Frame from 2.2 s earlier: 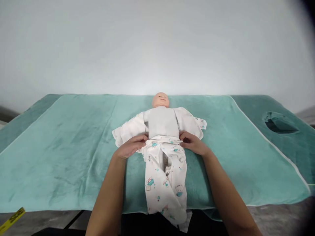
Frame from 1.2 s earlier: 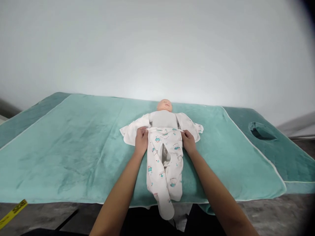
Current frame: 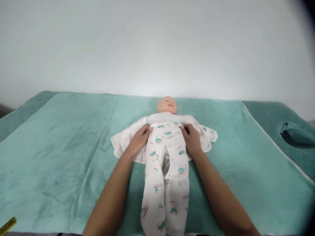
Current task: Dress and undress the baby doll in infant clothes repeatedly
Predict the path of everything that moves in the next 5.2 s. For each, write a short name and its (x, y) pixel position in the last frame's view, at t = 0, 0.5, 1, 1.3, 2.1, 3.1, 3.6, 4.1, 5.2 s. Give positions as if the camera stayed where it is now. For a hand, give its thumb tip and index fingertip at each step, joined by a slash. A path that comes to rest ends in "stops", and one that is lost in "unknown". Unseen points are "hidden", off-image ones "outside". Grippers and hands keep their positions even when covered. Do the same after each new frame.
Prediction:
white printed baby pants: (166, 174) (171, 189) (174, 183) (172, 182) (175, 192) (169, 181) (166, 177) (169, 177) outside
left hand: (153, 128)/(149, 135) (152, 148)/(154, 140) (154, 143)/(154, 140) (153, 141)/(146, 139) (154, 130)/(151, 131) (150, 136)/(153, 130) (154, 136)/(153, 132) (153, 132)/(150, 129) (156, 160)/(159, 153)
right hand: (181, 127)/(182, 131) (183, 138)/(184, 137) (184, 134)/(187, 138) (182, 136)/(185, 132) (184, 122)/(182, 125) (184, 132)/(182, 128) (184, 136)/(179, 133) (183, 130)/(181, 128) (188, 161)/(182, 157)

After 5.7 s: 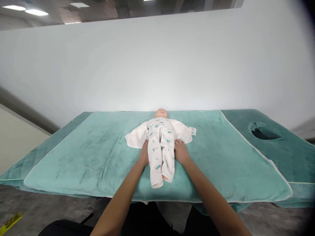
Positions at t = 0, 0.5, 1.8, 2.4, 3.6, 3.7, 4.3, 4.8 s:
left hand: (156, 147)/(156, 140) (153, 152)/(153, 150) (130, 142)/(129, 144) (144, 138)/(147, 132) (152, 120)/(152, 118) (153, 120)/(153, 119) (155, 145)/(155, 140) (157, 148)/(159, 148)
right hand: (173, 148)/(170, 148) (173, 151)/(169, 151) (159, 148)/(158, 148) (193, 180)/(188, 176) (195, 172)/(192, 170) stops

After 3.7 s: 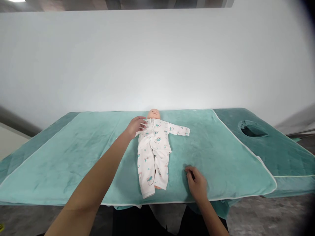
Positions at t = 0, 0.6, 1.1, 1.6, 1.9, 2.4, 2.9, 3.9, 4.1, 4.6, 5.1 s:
white printed baby pants: (153, 164) (153, 164) (153, 164) (152, 163) (153, 166) (154, 165) (156, 170) stops
left hand: (146, 121)/(146, 119) (148, 147)/(148, 141) (150, 149)/(152, 149) (153, 191)/(154, 181) (149, 191)/(153, 185) (145, 197)/(151, 195) (123, 140)/(119, 139) unknown
right hand: (189, 172)/(186, 170) (189, 173)/(186, 171) (189, 173)/(186, 171) (161, 188)/(161, 179) (171, 195)/(167, 196) (166, 195)/(161, 197) (184, 137)/(186, 136) (169, 121)/(169, 123) (152, 118)/(157, 122) (154, 117)/(156, 120) (154, 117)/(155, 119)

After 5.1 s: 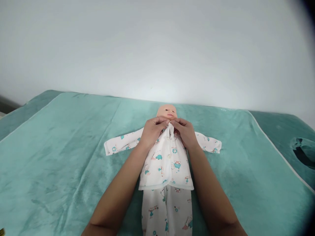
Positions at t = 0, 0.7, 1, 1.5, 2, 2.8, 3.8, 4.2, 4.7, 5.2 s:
left hand: (170, 121)/(170, 123) (172, 122)/(170, 125) (171, 123)/(169, 125) (170, 122)/(170, 121) (165, 128)/(170, 123) (169, 125)/(168, 120) (169, 128)/(170, 117) (166, 129)/(172, 121) (166, 128)/(170, 124) (163, 124)/(170, 125)
right hand: (171, 122)/(171, 126) (173, 124)/(171, 126) (172, 126)/(171, 125) (168, 128)/(172, 125) (169, 129)/(171, 125) (171, 125)/(170, 123) (171, 122)/(171, 123) (169, 121)/(171, 124) (169, 121)/(169, 123) (173, 120)/(174, 121)

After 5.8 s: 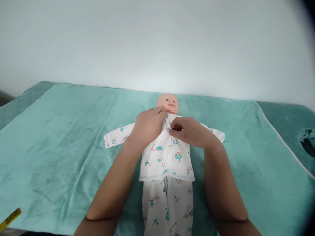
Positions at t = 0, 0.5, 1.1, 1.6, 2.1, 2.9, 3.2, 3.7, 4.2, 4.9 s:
white printed baby button shirt: (167, 147) (166, 148) (166, 148) (167, 147) (168, 147) (168, 147) (168, 146) (170, 150) (169, 158) (167, 156)
left hand: (160, 121)/(168, 120) (168, 131)/(169, 132) (168, 130)/(168, 129) (169, 129)/(169, 125) (170, 129)/(169, 126) (171, 130)/(173, 124) (169, 129)/(171, 120) (160, 138)/(166, 134) (162, 153)/(161, 149) (158, 184)/(160, 181)
right hand: (173, 132)/(178, 135) (174, 132)/(176, 136) (174, 131)/(176, 133) (173, 130)/(174, 133) (174, 134)/(174, 130) (171, 134)/(174, 129) (172, 131)/(173, 128) (167, 139)/(175, 139) (164, 174)/(163, 178) (181, 179)/(177, 176)

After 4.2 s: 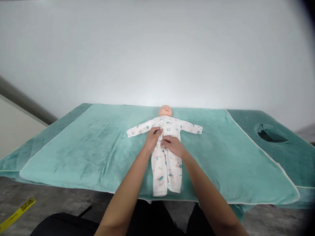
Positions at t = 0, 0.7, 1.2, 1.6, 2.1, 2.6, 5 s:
left hand: (162, 130)/(162, 130) (160, 147)/(161, 145) (162, 136)/(163, 136) (166, 134)/(164, 138) (166, 132)/(166, 133) (168, 134)/(168, 136) unknown
right hand: (163, 138)/(163, 143) (172, 143)/(171, 144) (169, 140)/(171, 140) (170, 139)/(169, 136) (167, 136)/(169, 135) (171, 135)/(170, 137) (197, 135)/(197, 135)

